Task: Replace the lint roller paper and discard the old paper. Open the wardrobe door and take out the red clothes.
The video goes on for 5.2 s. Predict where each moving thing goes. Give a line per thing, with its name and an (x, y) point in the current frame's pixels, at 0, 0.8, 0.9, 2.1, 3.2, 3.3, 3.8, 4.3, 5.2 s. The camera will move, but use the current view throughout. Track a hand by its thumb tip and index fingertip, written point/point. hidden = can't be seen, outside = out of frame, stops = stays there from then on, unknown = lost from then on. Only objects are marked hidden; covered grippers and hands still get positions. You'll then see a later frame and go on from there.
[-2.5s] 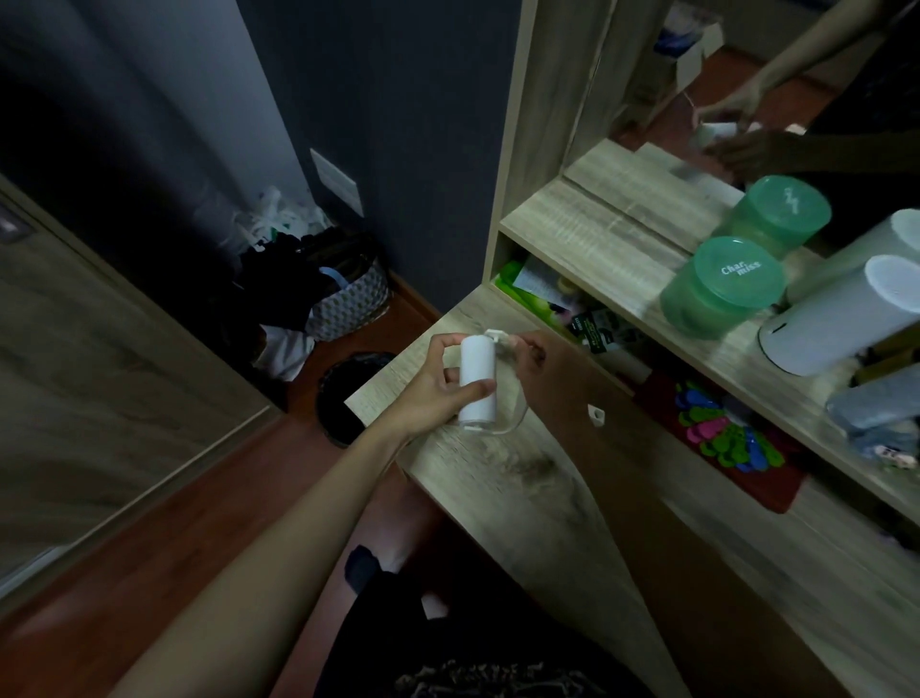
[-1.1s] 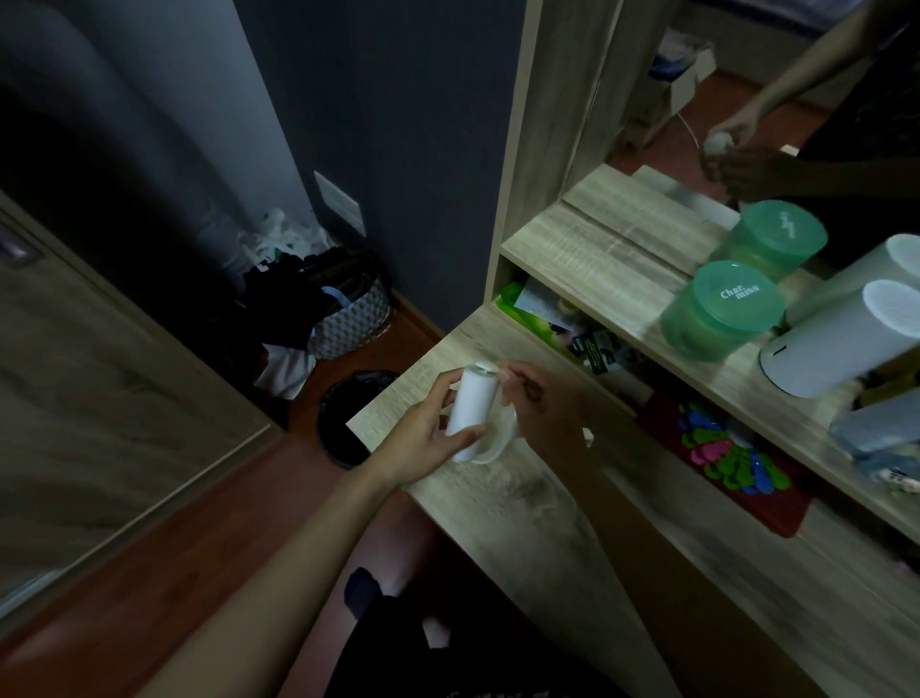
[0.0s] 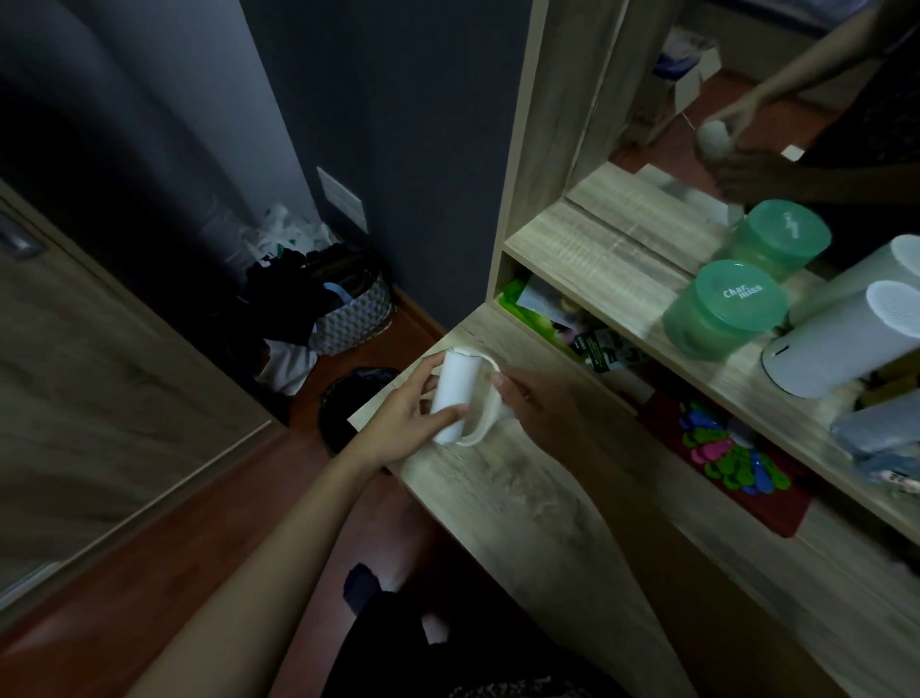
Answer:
white lint roller: (464, 397) (315, 319) (264, 304) (12, 195) outside outside outside outside outside
wooden sliding wardrobe door: (93, 410) (93, 410) (93, 410) outside outside outside outside outside outside
left hand: (464, 408)/(457, 354) (198, 317)/(197, 294) (140, 309)/(132, 284) outside outside outside outside outside outside
right hand: (495, 379)/(493, 397) (355, 331)/(375, 370) (303, 314)/(330, 356) (53, 218)/(68, 258) outside outside outside outside outside

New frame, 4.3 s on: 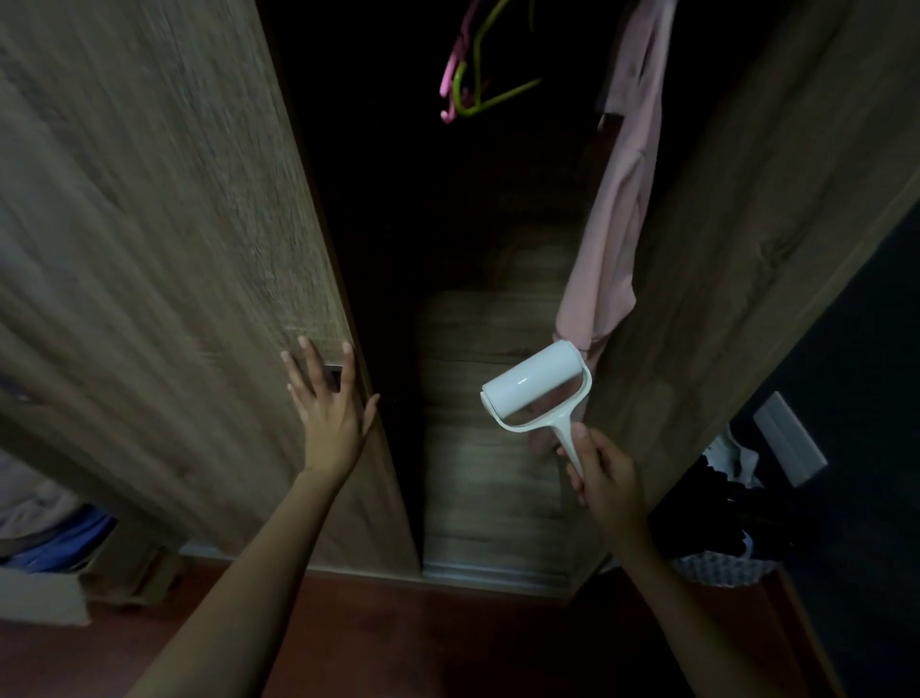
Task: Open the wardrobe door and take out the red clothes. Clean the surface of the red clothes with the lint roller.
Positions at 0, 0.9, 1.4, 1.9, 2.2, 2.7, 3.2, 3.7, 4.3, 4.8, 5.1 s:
white lint roller: (540, 391) (442, 379) (420, 373) (426, 368) (435, 366) (437, 361) (393, 333) (266, 260) (149, 166) (117, 128) (130, 143)
wooden sliding wardrobe door: (180, 281) (61, 295) (56, 293) outside stops
red polo shirt with yellow trim: hidden (313, 253) (313, 253) (313, 253) (319, 253) (294, 256) (262, 256) (227, 262) (175, 251) (161, 256) (153, 256)
left hand: (378, 398)/(338, 341) (279, 397)/(221, 334) (275, 396)/(222, 333) (283, 294)/(228, 257) (308, 284)/(260, 254) (228, 321)/(169, 249) (110, 316)/(50, 221) outside outside outside outside
right hand: (575, 428)/(563, 461) (475, 410)/(475, 443) (453, 401)/(454, 435) (463, 400)/(450, 432) (473, 399)/(461, 430) (477, 391)/(465, 426) (437, 360)/(426, 399) (326, 292)/(318, 338) (192, 227)/(204, 267) (158, 194)/(175, 230) (159, 211)/(181, 245)

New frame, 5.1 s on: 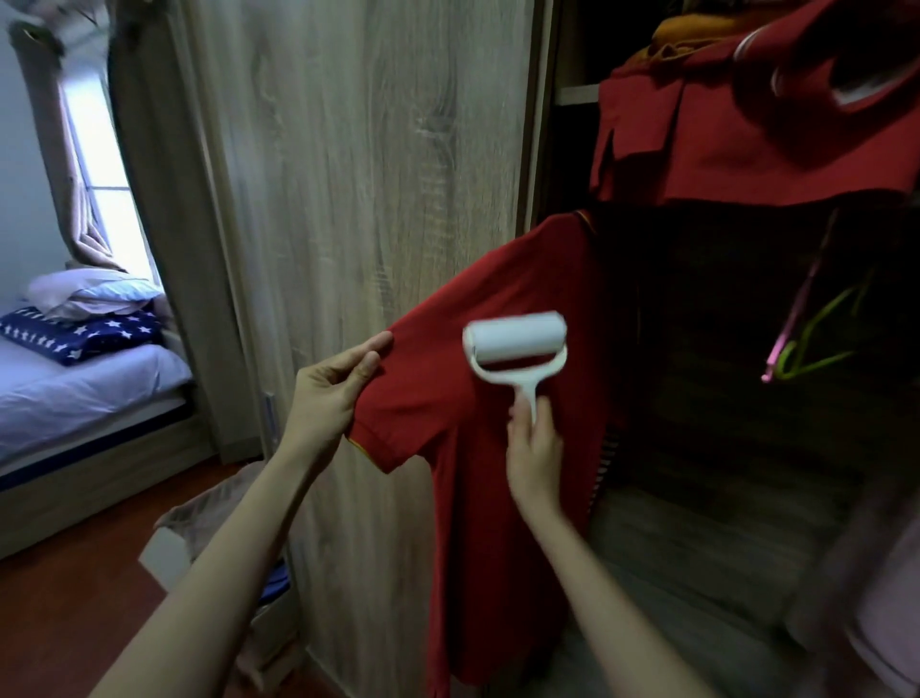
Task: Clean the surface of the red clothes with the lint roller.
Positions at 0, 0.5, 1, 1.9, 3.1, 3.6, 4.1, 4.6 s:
white lint roller: (517, 353) (509, 308) (491, 378) (482, 404) (598, 305) (581, 343) (564, 395) (548, 418)
red polo shirt with yellow trim: (496, 425) (494, 424) (489, 430) (489, 429) (490, 415) (491, 402) stops
right hand: (520, 400)/(513, 420) (509, 361)/(508, 382) (495, 428)/(495, 444) (487, 453)/(483, 469) (591, 346)/(570, 358) (574, 383)/(561, 384) (565, 434)/(553, 436) (550, 467)/(540, 470)

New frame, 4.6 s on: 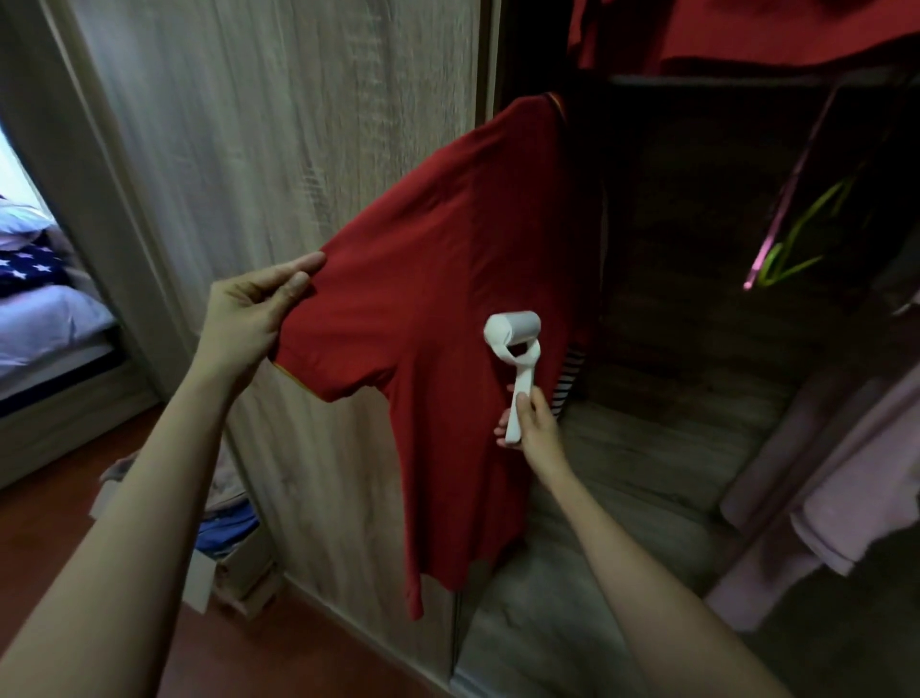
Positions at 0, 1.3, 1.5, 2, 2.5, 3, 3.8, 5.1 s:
white lint roller: (515, 343) (489, 330) (490, 317) (472, 292) (436, 305) (435, 283) (449, 409) (462, 413)
red polo shirt with yellow trim: (460, 331) (445, 344) (446, 344) (450, 347) (456, 345) (457, 336) (456, 324) (455, 322)
right hand: (518, 392)/(507, 396) (467, 382)/(457, 371) (505, 354)/(437, 381) (484, 331)/(459, 377) (448, 341)/(428, 388) (447, 328)/(427, 375) (453, 447)/(443, 481) (468, 448)/(461, 487)

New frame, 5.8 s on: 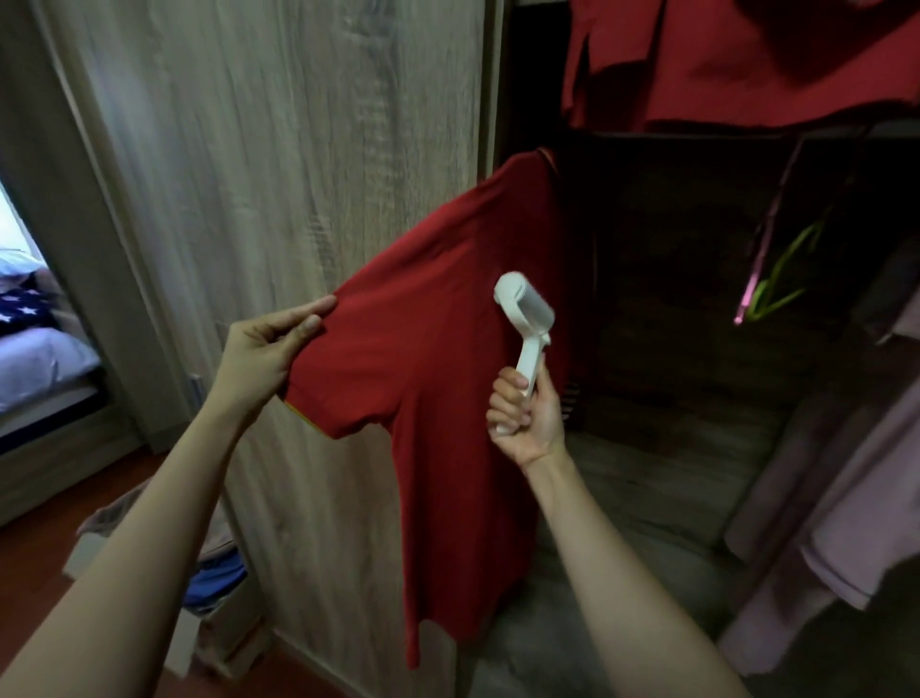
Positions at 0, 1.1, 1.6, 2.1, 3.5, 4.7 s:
white lint roller: (528, 318) hidden hidden (511, 469) (461, 290) (402, 358)
red polo shirt with yellow trim: (457, 374) hidden hidden (463, 361) (453, 374) (450, 356)

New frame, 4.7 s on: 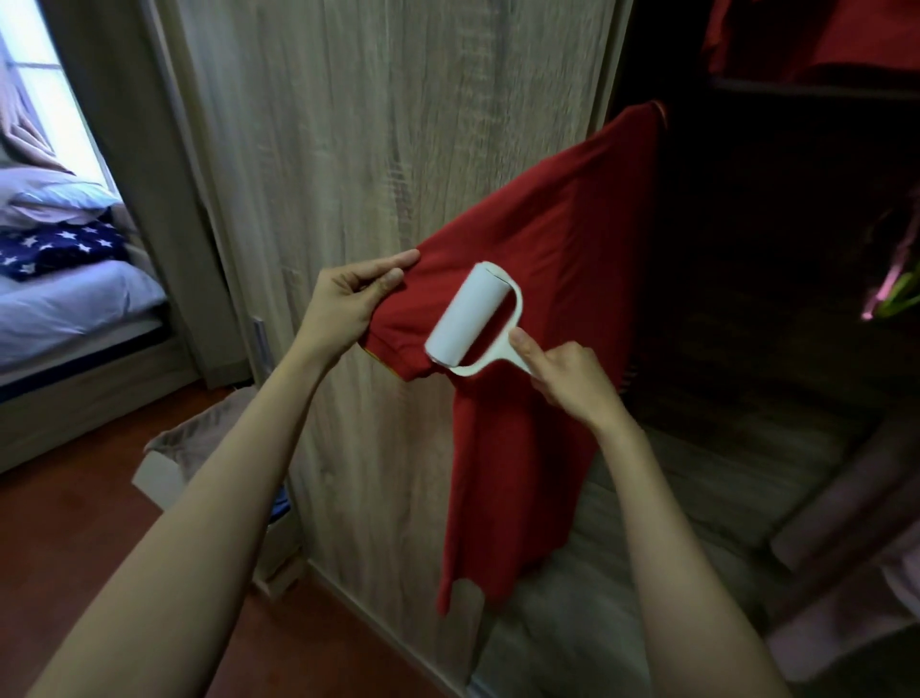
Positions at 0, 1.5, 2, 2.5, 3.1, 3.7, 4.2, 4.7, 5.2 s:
white lint roller: (477, 321) hidden (507, 490) (525, 475) (597, 294) (577, 234) (523, 276) (668, 367) (719, 435)
red polo shirt with yellow trim: (525, 324) (518, 334) (518, 338) (516, 340) (520, 339) (520, 340) (518, 338) (580, 359) (616, 360)
left hand: (399, 275)/(403, 251) (395, 277)/(394, 250) (399, 280)/(400, 254) (399, 282)/(402, 257) (401, 286)/(408, 261) (401, 291)/(407, 266) (399, 294)/(401, 266) (514, 411)/(520, 376) (571, 460)/(581, 426)

